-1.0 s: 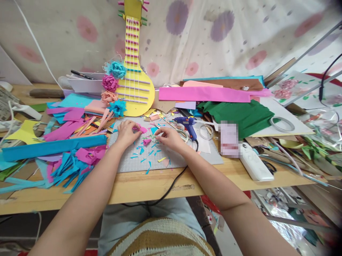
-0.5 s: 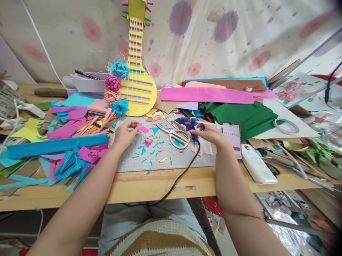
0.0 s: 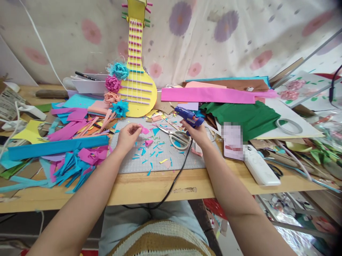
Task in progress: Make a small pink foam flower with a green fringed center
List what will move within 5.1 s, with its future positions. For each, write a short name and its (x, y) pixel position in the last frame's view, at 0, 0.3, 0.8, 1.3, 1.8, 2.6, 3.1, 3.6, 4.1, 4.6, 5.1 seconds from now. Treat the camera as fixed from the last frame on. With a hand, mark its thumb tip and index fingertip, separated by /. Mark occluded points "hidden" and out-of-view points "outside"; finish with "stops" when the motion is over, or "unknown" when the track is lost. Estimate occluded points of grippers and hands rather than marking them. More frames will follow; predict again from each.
blue hot glue gun: (190, 117) (171, 129) (170, 128) (170, 127) (172, 126) (168, 129) (167, 129) (167, 129) (167, 129) (191, 122) (190, 124)
left hand: (142, 129)/(141, 128) (143, 130)/(143, 128) (144, 128)/(143, 128) (138, 123)/(137, 122) (140, 123)/(137, 122) (144, 128)/(144, 128) (144, 128)/(144, 128) (143, 127)/(144, 127) (142, 126)/(142, 126) (138, 125)/(137, 124) (137, 125)/(134, 124)
right hand: (181, 123)/(181, 124) (165, 135)/(166, 134) (164, 133)/(167, 135) (164, 132)/(167, 138) (165, 130)/(169, 139) (161, 134)/(162, 134) (160, 134)/(161, 134) (160, 134)/(162, 134) (162, 134)/(164, 134) (185, 124)/(188, 128) (183, 138)/(190, 139)

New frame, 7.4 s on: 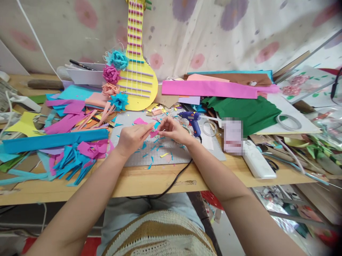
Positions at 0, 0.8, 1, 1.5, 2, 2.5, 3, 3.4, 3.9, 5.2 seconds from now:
small pink foam flower: (155, 133) (155, 134) (155, 134) (155, 125) (154, 125) (154, 125) (153, 127) stops
left hand: (151, 130)/(155, 125) (151, 132)/(156, 128) (149, 134)/(155, 121) (155, 131)/(151, 118) (158, 130)/(152, 118) (158, 130)/(152, 119) (151, 123)/(151, 124) stops
right hand: (159, 134)/(163, 127) (158, 133)/(158, 130) (159, 132)/(158, 130) (159, 126)/(160, 124) stops

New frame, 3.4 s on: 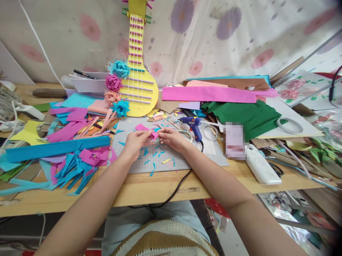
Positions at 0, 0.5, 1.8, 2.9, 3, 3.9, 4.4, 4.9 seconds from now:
left hand: (153, 130)/(153, 132) (153, 129)/(153, 131) (153, 129)/(153, 130) (148, 128)/(151, 130) (147, 127)/(152, 129) (156, 131)/(154, 131) (155, 132)/(156, 132) (153, 132)/(156, 130)

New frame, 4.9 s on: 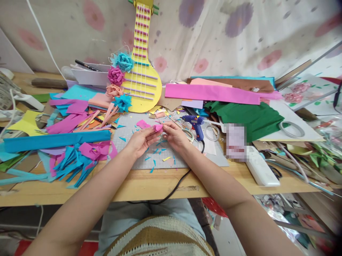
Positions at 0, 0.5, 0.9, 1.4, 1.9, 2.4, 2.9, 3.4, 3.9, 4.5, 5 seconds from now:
left hand: (155, 129)/(158, 127) (160, 131)/(160, 127) (159, 128)/(158, 128) (158, 130)/(159, 130) (158, 130)/(160, 130) (159, 130)/(160, 130) (159, 132)/(158, 130) (154, 134)/(157, 129) (159, 135)/(158, 126) stops
right hand: (163, 127)/(164, 126) (164, 123)/(165, 124) (164, 124)/(165, 126) (161, 126)/(162, 128) (161, 129)/(160, 130) (161, 132)/(158, 134) (162, 134)/(160, 136) (158, 132)/(158, 130) (157, 132)/(161, 131) (155, 135)/(160, 130) (157, 138)/(158, 129)

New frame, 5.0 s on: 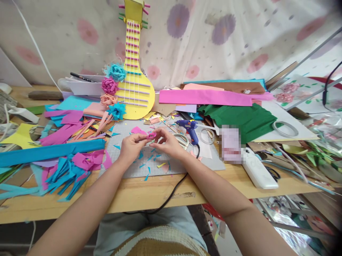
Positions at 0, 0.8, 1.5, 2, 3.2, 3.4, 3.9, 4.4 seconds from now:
small pink foam flower: (152, 135) (153, 137) (142, 133) (147, 134) (142, 145) (145, 138) (152, 129) (154, 128)
pink foam petal: (136, 130) (136, 130) (136, 130) (136, 130) (135, 130) (137, 131) (143, 133) (143, 133)
left hand: (151, 140)/(150, 138) (150, 139)/(152, 133) (150, 135)/(151, 130) (153, 140)/(155, 132) (136, 132)/(137, 130) (133, 130)/(133, 128) (143, 134)/(140, 132) (139, 132)/(140, 132)
right hand: (150, 145)/(152, 136) (150, 144)/(152, 134) (153, 137)/(153, 133) (151, 136)/(151, 138) (148, 144)/(149, 145) (150, 139)/(151, 141) (157, 131)/(159, 135) (158, 130)/(160, 134)

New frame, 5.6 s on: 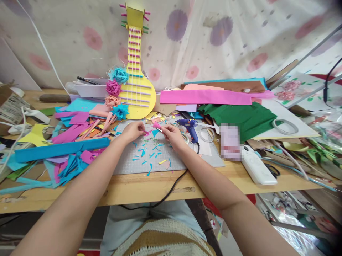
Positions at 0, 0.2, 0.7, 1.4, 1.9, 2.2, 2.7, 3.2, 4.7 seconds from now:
blue hot glue gun: (189, 125) (189, 125) (189, 125) (189, 126) (181, 116) (164, 127) (165, 128) (162, 131) (160, 132)
small pink foam flower: (157, 126) (157, 125) (148, 133) (144, 143) stops
pink foam petal: (146, 133) (146, 131) (135, 128) (137, 129) (142, 131) (140, 130) (142, 129) (143, 131) (140, 130)
left hand: (148, 133)/(144, 132) (145, 130)/(143, 131) (136, 125)/(137, 125) (139, 129)/(137, 128) (141, 130)/(139, 130) (140, 130)/(139, 131) (140, 129)/(139, 129) stops
right hand: (160, 127)/(162, 131) (160, 127)/(162, 131) (152, 133)/(152, 135) (189, 134)/(197, 135) (174, 123)/(175, 124) (159, 132)/(161, 136) (160, 133)/(162, 135) (158, 135)/(158, 134) (156, 137)/(157, 136)

